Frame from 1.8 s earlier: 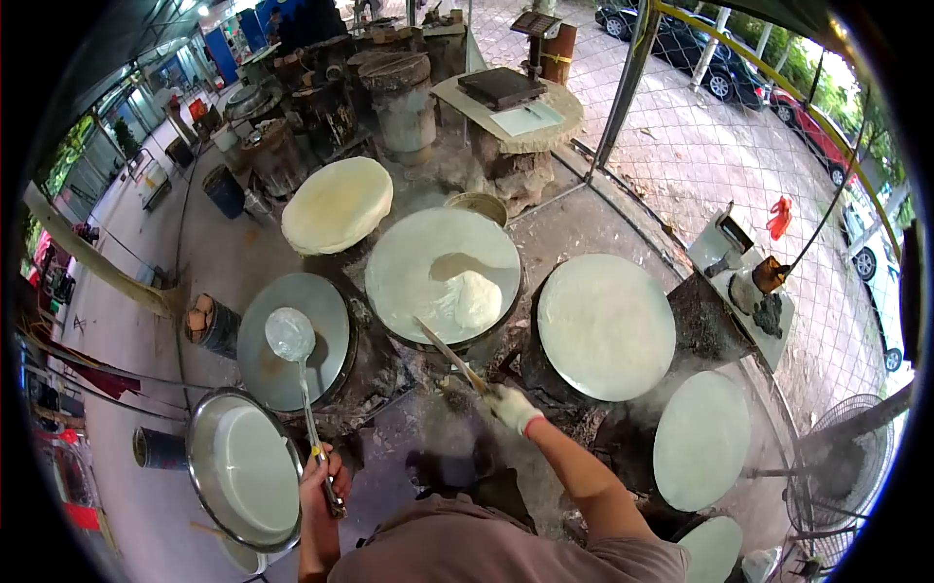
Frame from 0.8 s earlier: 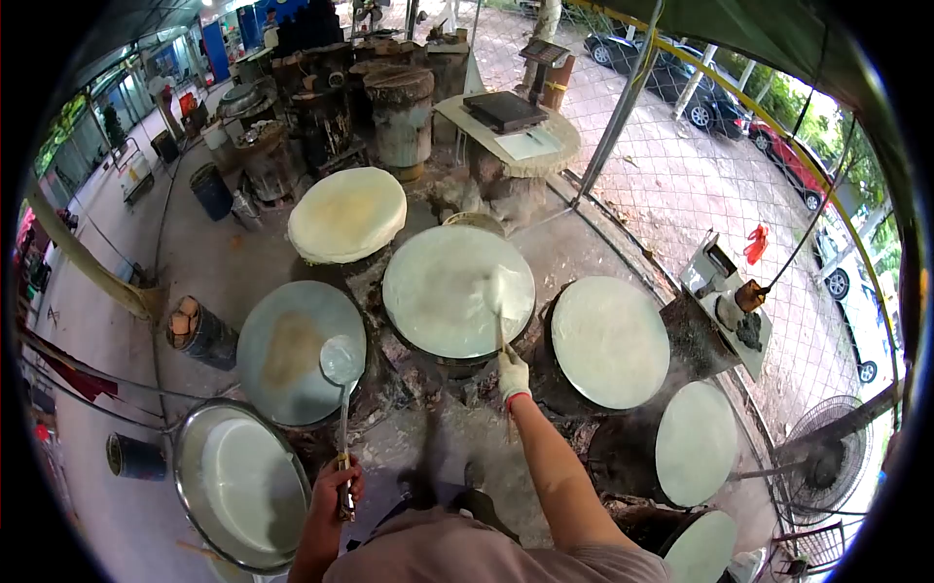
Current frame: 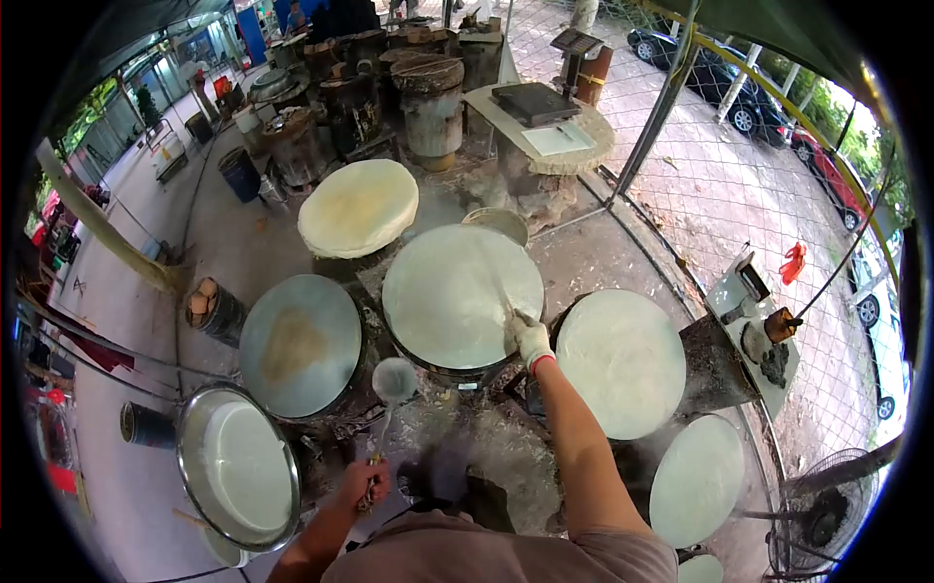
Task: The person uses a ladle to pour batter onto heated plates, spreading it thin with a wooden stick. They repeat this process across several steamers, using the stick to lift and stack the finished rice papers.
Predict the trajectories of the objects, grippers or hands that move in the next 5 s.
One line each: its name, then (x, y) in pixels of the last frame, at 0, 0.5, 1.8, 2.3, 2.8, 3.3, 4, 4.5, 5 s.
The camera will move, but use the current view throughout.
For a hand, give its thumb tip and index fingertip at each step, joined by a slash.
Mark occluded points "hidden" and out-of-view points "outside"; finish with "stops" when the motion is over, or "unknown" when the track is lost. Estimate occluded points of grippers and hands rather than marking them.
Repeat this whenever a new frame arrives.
long-handled metal ladle: (385, 423) (428, 352) (281, 326) (247, 316) (222, 326) (210, 350) (187, 387) (188, 454) (201, 483)
wooden spreading stick: (509, 309) (469, 380) (336, 349) (314, 345) (281, 338) (275, 341) (258, 338) (280, 354) (277, 340)
left hand: (380, 464)/(382, 471) (446, 388)/(440, 390) (280, 368)/(276, 361) (239, 361)/(237, 347) (213, 368)/(214, 348) (198, 403)/(196, 378) (204, 427)/(204, 418) (214, 480)/(213, 475) (226, 503)/(225, 498)
right hand: (513, 321)/(510, 320) (473, 397)/(469, 394) (344, 384)/(353, 373) (316, 368)/(325, 359) (283, 348)/(288, 345) (279, 354)/(285, 353) (270, 349)/(278, 348) (286, 347)/(285, 344) (286, 336)/(290, 341)

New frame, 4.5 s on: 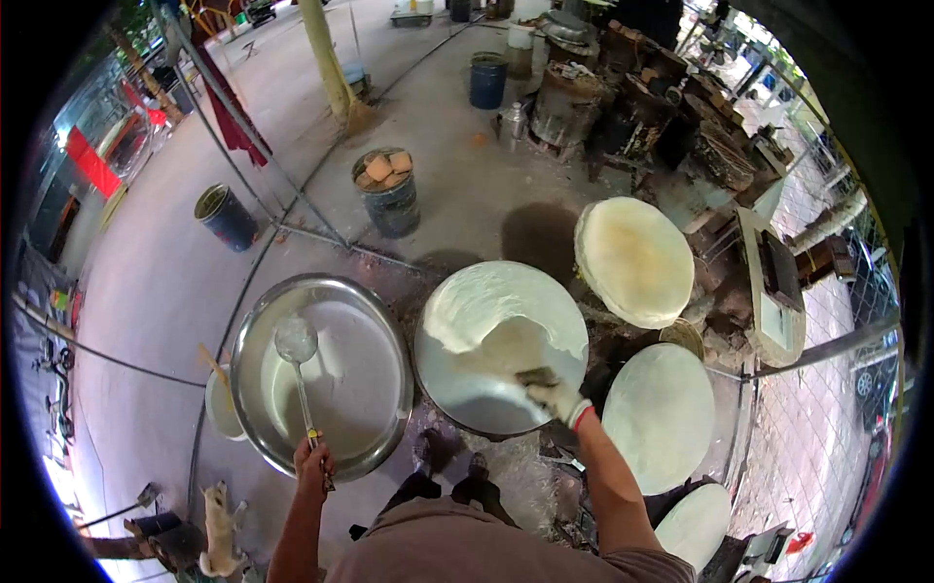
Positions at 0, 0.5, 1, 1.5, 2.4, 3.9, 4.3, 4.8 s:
long-handled metal ladle: (302, 388) (297, 429) (310, 448) (304, 453) (234, 444) (373, 507) (361, 490) (339, 478)
wooden spreading stick: (514, 377) (528, 370) (546, 336) (504, 410) (412, 430) (535, 451) (577, 413) (557, 428)
left hand: (324, 445)/(322, 432) (323, 475)/(320, 464) (338, 496)/(335, 483) (321, 498)/(323, 487) (231, 483)/(239, 477) (363, 554)/(370, 543) (350, 541)/(359, 530) (331, 525)/(338, 515)
right hand: (530, 382)/(525, 370) (550, 383)/(539, 379) (562, 358)/(555, 356) (539, 432)/(537, 431) (396, 441)/(401, 438) (535, 479)/(539, 475) (573, 441)/(577, 442) (552, 436)/(559, 425)

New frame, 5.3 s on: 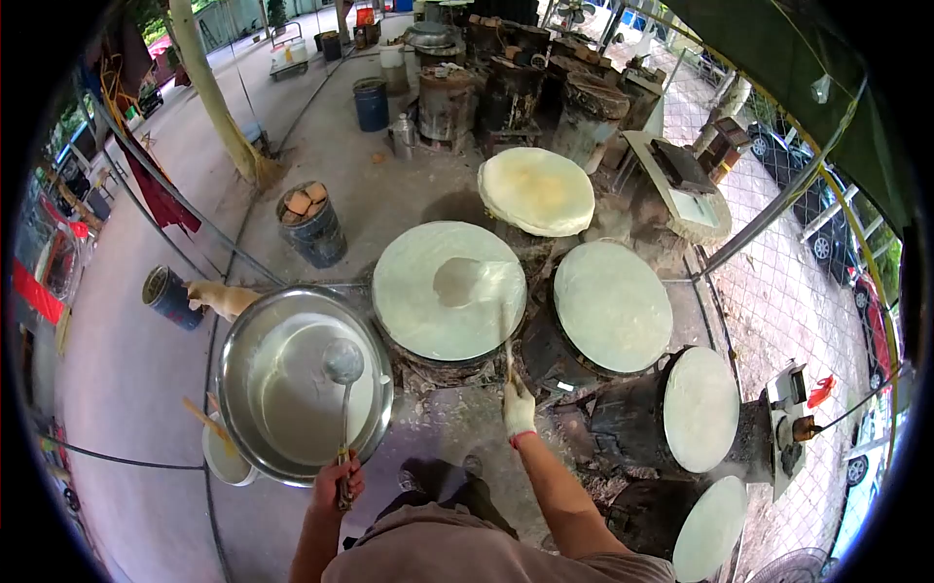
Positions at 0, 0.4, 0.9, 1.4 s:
long-handled metal ladle: (346, 410) (345, 406) (375, 401) (406, 385)
wooden spreading stick: (508, 354) (487, 321) (497, 280) (495, 308)
left hand: (347, 464)/(352, 453) (346, 459)/(352, 448) (381, 454)/(383, 446) (417, 429)/(416, 428)
right hand: (501, 386)/(503, 377) (490, 339)/(495, 335) (509, 297)/(514, 295) (510, 321)/(506, 316)

